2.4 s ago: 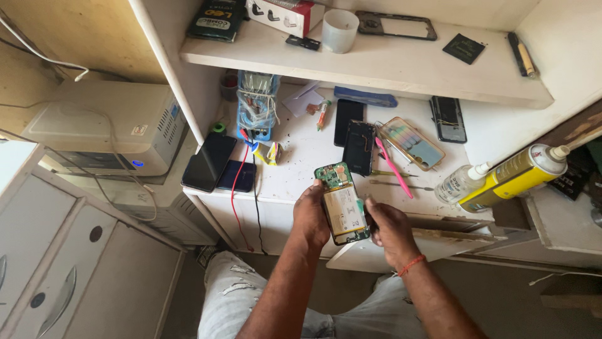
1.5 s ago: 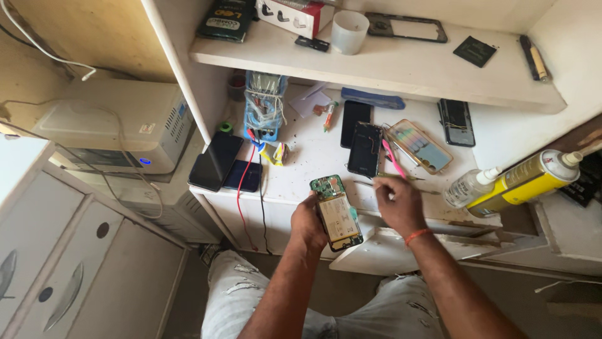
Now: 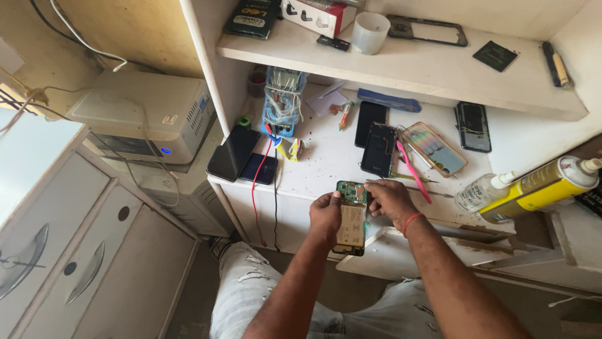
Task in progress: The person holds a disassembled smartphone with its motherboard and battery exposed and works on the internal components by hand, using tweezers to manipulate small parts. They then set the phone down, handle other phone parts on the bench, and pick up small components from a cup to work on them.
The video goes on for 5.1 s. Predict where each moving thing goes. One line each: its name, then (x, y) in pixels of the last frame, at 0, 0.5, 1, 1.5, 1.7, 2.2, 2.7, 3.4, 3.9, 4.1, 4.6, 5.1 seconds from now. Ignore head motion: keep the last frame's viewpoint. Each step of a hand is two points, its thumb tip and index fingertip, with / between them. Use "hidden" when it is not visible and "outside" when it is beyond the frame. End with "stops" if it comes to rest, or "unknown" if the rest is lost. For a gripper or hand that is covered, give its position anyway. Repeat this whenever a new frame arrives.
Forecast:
left hand: (337, 193)/(345, 197) (340, 194)/(346, 198) (339, 193)/(347, 197) (341, 194)/(347, 198) (339, 195)/(346, 199) (341, 194)/(346, 198) (340, 195)/(346, 200) (357, 204)/(361, 203) (354, 197)/(359, 203) stops
right hand: (368, 187)/(364, 192) (367, 194)/(367, 196) (368, 199)/(366, 196) (367, 199)/(367, 198) (364, 199)/(366, 197) (370, 195)/(364, 192) (360, 191)/(362, 191) (374, 186)/(371, 190) (367, 195)/(369, 198) (367, 196)/(369, 199) (369, 203)/(369, 200) (367, 195)/(370, 202)

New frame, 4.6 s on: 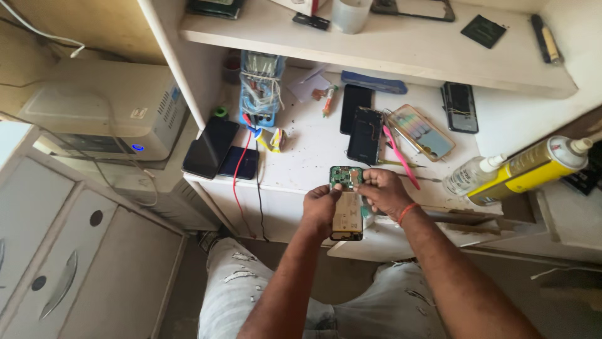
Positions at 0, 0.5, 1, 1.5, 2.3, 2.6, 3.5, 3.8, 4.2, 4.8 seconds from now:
disassembled smartphone with exposed battery: (346, 202) (346, 203) (335, 189) (331, 183) (338, 173) (339, 171) (338, 179) stops
left hand: (339, 185)/(343, 190) (340, 185)/(343, 190) (327, 188)/(328, 180) (324, 185)/(324, 173) (318, 177)/(307, 168) (314, 165)/(309, 162) (316, 183)/(307, 175) stops
right hand: (355, 189)/(356, 186) (354, 181)/(357, 187) (357, 181)/(354, 186) (346, 188)/(348, 189) (343, 199)/(355, 172) (341, 199)/(354, 169) (376, 136)/(380, 127) (377, 138)/(380, 123) (369, 130)/(375, 122) (365, 130)/(369, 121)

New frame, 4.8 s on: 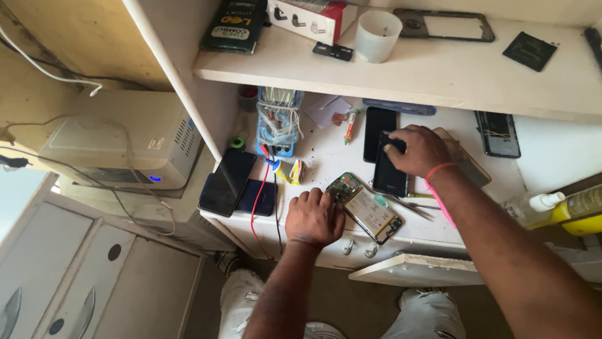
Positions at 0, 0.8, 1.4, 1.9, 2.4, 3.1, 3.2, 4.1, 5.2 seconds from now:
phone back cover, black inside and blue outside: (391, 165) (403, 158) (429, 148) (372, 185) (365, 193) stops
small black motherboard cover plate: hidden hidden hidden hidden (347, 169) (366, 144) (366, 142) (379, 135) (400, 141)
left hand: (339, 208)/(329, 201) (339, 209)/(329, 202) (340, 208)/(330, 198) (343, 210)/(347, 179) (345, 211)/(351, 185) (344, 211)/(346, 182) stops
right hand: (389, 149)/(393, 139) (407, 134)/(410, 131) (415, 134)/(416, 130) (370, 162)/(368, 161) (371, 166)/(362, 163) (380, 136)/(382, 137) (380, 136)/(381, 136) (397, 129)/(395, 131) (420, 143)/(419, 143)

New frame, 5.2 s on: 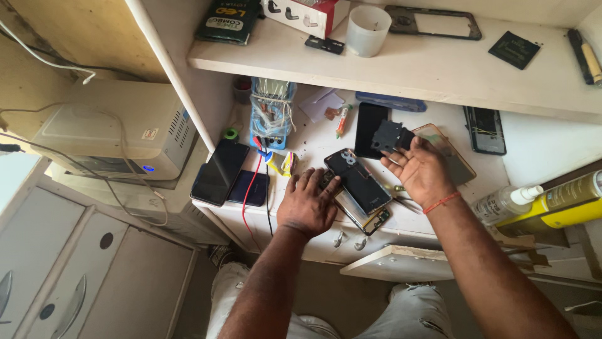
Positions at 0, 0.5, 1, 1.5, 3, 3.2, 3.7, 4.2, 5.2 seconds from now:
phone back cover, black inside and blue outside: (357, 182) (357, 182) (357, 182) (355, 179) (400, 140) stops
small black motherboard cover plate: (392, 137) (343, 172) (331, 185) (328, 184) (330, 185) (334, 185) (344, 181) (342, 183) (339, 181)
left hand: (333, 206)/(336, 176) (335, 197)/(320, 173) (327, 193)/(314, 176) (324, 193)/(314, 183) (328, 194)/(316, 184) (333, 197)/(319, 183) (332, 198)/(318, 175) (334, 201)/(321, 179) (335, 202)/(325, 179)
right hand: (412, 141)/(410, 141) (364, 166)/(362, 168) (348, 179)/(346, 183) (359, 198)/(369, 169) (343, 190)/(339, 174) (349, 185)/(345, 175) (354, 176)/(356, 170) (351, 178)/(355, 174) (343, 192)/(341, 179)

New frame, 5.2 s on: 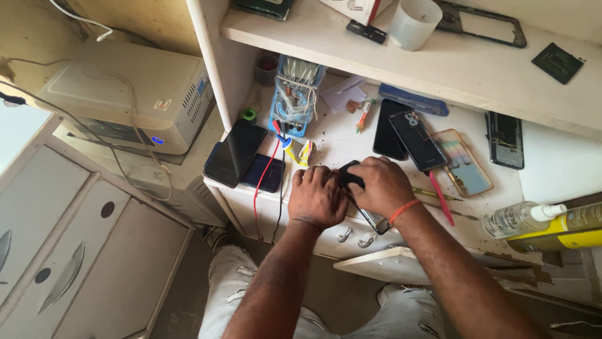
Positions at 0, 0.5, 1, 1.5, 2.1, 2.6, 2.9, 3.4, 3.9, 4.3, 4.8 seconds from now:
disassembled smartphone with exposed battery: (365, 202) (370, 201) (357, 187) (359, 194) (360, 192) (357, 193) (361, 200) (362, 192) (378, 176) (386, 177) (384, 177)
small black motherboard cover plate: (350, 175) (348, 174) (349, 173) (350, 179) (352, 179) (350, 179) (352, 182) (350, 178) (364, 160) (372, 158) (369, 159)
left hand: (344, 196)/(336, 171) (344, 195)/(337, 173) (346, 199)/(343, 182) (347, 203)/(342, 190) (346, 208)/(343, 193) (343, 208)/(341, 194) (342, 213)/(343, 189) (368, 238)/(359, 202) (376, 249)/(365, 222) (375, 248)/(364, 221) (372, 245)/(362, 219)
right hand: (353, 187)/(352, 173) (353, 186)/(350, 176) (358, 202)/(352, 181) (357, 201)/(353, 176) (357, 209)/(359, 190) (354, 203)/(356, 196) (349, 202)/(360, 196) (355, 198)/(353, 175) (372, 168)/(374, 172) (383, 159)/(386, 165) (375, 171)/(377, 158)

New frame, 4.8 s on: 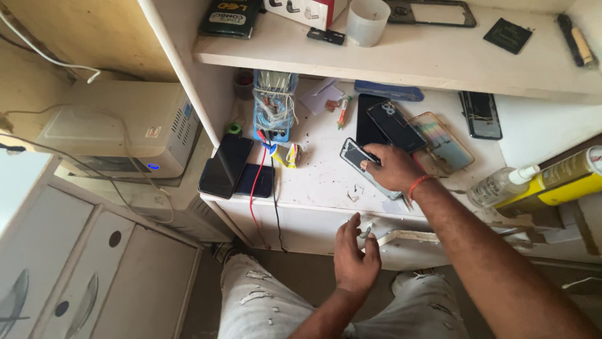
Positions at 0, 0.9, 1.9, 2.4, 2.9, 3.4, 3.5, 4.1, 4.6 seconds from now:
disassembled smartphone with exposed battery: (371, 169) (343, 198) (348, 187) (359, 188) (364, 186) stops
small black motherboard cover plate: (356, 154) (330, 188) (336, 175) (343, 173) (347, 174) (349, 178) (346, 177) (346, 171) (346, 171)
left hand: (371, 236)/(357, 213) (336, 184)/(341, 192) (340, 177)/(344, 182) (341, 180)/(343, 178) (333, 175)/(342, 172) (334, 176)/(341, 172) (334, 175)/(342, 172) (333, 173)/(337, 171) (339, 172)/(332, 168)
right hand: (363, 165)/(364, 153) (357, 201)/(344, 185) (359, 200)/(348, 179) (353, 161)/(353, 155) (349, 162)/(349, 161) (340, 160)/(341, 161) (340, 159)/(340, 159) (350, 166)/(349, 165) (353, 165)/(352, 163)

